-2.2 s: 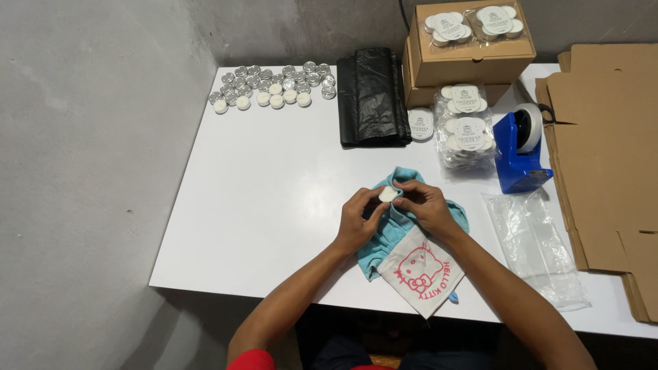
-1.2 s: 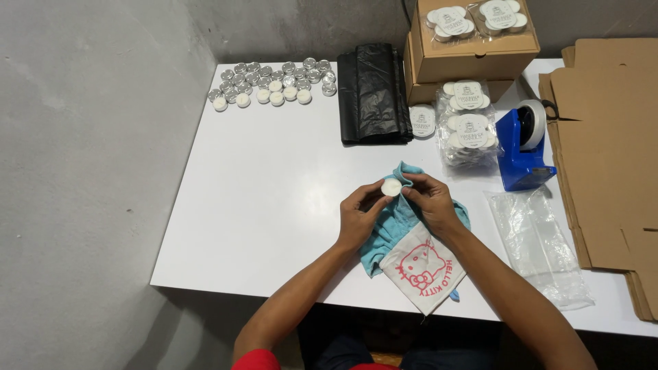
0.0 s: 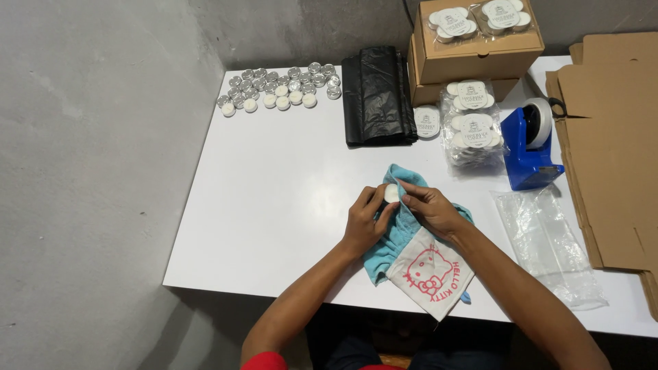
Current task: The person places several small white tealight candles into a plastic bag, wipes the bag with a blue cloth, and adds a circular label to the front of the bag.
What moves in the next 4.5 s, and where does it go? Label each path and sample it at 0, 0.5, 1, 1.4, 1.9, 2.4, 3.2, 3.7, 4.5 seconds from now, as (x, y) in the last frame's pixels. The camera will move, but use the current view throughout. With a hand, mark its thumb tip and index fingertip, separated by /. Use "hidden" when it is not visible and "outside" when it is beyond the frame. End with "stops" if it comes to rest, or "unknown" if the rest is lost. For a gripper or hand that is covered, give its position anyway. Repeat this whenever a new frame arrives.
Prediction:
white tealight candle: (392, 193) (391, 195) (371, 168) (397, 152) stops
white tealight candle: (309, 100) (309, 100) (309, 100) (309, 100) (309, 100) (308, 100) (397, 189) (390, 191) (388, 193)
left hand: (396, 203)/(389, 182) (396, 204)/(389, 183) (379, 178)/(369, 162) (403, 162)/(388, 150) (328, 128)/(320, 124) (316, 104)/(301, 106) (396, 197)/(387, 177) (393, 199)/(384, 181) (392, 201)/(384, 183)
right hand: (401, 198)/(396, 184) (401, 201)/(397, 190) (401, 193)/(405, 196) (398, 193)/(402, 195) (400, 193)/(403, 194) (402, 195)/(404, 197) (407, 189)/(402, 181) (399, 194)/(395, 185) (399, 198)/(394, 190)

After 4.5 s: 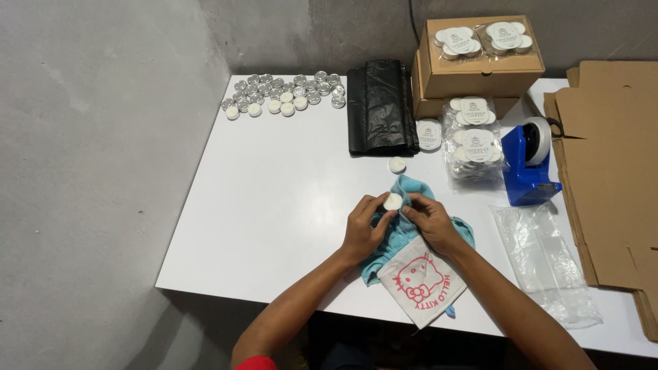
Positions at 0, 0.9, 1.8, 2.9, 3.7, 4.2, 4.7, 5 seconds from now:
white tealight candle: (393, 201) (398, 207) (393, 205) (399, 209) (397, 209) (394, 207) (392, 200) (369, 176)
left hand: (395, 210)/(388, 192) (399, 215)/(395, 194) (395, 214)/(388, 194) (401, 219)/(398, 199) (400, 217)/(396, 198) (397, 216)/(391, 197) (394, 210)/(387, 191) (372, 184)/(361, 171)

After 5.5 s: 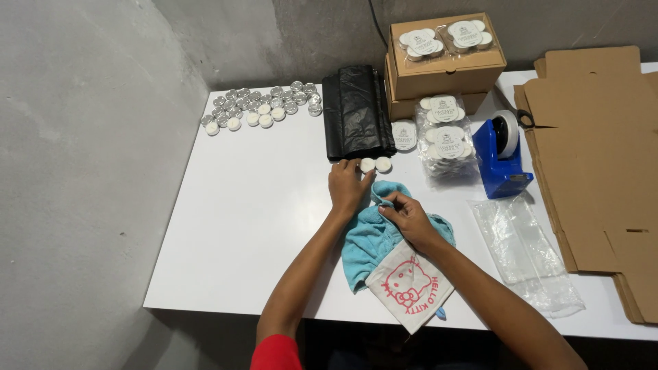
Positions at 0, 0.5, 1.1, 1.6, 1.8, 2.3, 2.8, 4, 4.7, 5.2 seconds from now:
white tealight candle: (265, 120) (265, 120) (264, 122) (302, 159) (361, 196) (369, 206) (367, 209) (374, 216) stops
left hand: (373, 173)/(359, 163) (292, 151)/(285, 147) (271, 125)/(258, 126) (309, 168)/(297, 157) (361, 203)/(353, 185) (370, 215)/(364, 196) (371, 218)/(364, 199) (377, 226)/(372, 206) stops
right hand: (378, 208)/(379, 207) (383, 211)/(383, 211) (382, 213)/(385, 213) (383, 205)/(379, 199) (383, 204)/(380, 189) (381, 213)/(379, 202) (378, 217)/(375, 206) (389, 213)/(390, 206) (387, 217)/(387, 211) (389, 209)/(385, 207)

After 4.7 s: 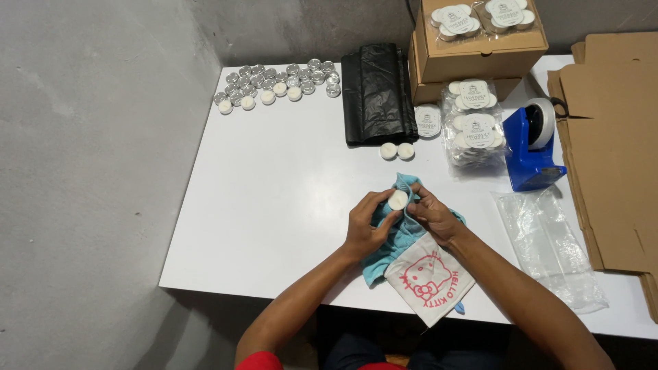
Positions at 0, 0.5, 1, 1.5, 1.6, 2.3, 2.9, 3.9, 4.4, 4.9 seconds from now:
white tealight candle: (398, 199) (399, 201) (403, 202) (392, 195) (393, 194) (393, 188) (375, 152) stops
white tealight candle: (267, 97) (267, 97) (267, 97) (267, 97) (267, 97) (267, 97) (267, 97) (268, 96) (363, 172) (396, 196)
left hand: (400, 210)/(394, 189) (401, 211)/(394, 190) (406, 213)/(397, 191) (397, 204)/(387, 185) (397, 203)/(387, 185) (394, 197)/(386, 179) (383, 162)/(367, 150) (274, 99)/(262, 101) (365, 182)/(356, 162) (395, 205)/(388, 182)
right hand: (408, 203)/(408, 196) (411, 195)/(406, 192) (415, 199)/(404, 191) (405, 197)/(404, 192) (402, 198)/(401, 191) (403, 195)/(408, 195) (423, 182)/(413, 181) (421, 195)/(416, 189) (416, 189)/(410, 182) (404, 204)/(399, 186)

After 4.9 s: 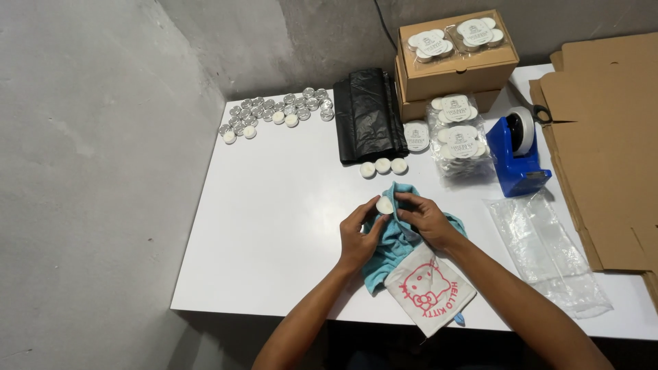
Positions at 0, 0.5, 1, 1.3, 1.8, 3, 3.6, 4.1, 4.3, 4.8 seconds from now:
right hand: (397, 214)/(391, 197) (398, 208)/(389, 197) (397, 210)/(388, 194) (395, 213)/(387, 197) (392, 218)/(389, 206) (396, 216)/(393, 209) (396, 220)/(398, 212) (400, 213)/(395, 204) (406, 208)/(394, 197) (405, 211)/(393, 202)

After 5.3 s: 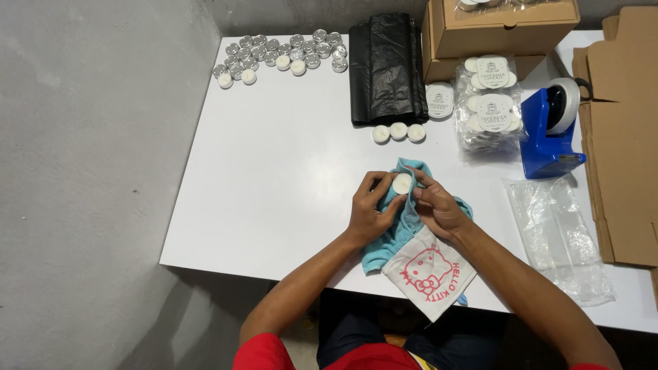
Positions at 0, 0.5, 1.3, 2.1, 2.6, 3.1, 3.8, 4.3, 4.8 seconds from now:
white tealight candle: (402, 184) (406, 188) (406, 190) (365, 139) (371, 139) stops
blue Hello Kitty cloth: (416, 242) (417, 240) (418, 242) (413, 242) (419, 241) outside outside stops
left hand: (405, 195)/(398, 174) (408, 197)/(399, 177) (410, 200)/(401, 177) (368, 148)/(356, 136) (357, 140)/(344, 128) (353, 141)/(348, 129) (529, 243)/(539, 217) (547, 246)/(553, 222) (535, 238)/(539, 213)
right hand: (416, 183)/(407, 171) (417, 182)/(409, 175) (414, 180)/(409, 176) (410, 188)/(394, 177) (414, 252)/(411, 239) outside (592, 288)/(596, 281) (580, 278)/(584, 278) (588, 285)/(597, 294)

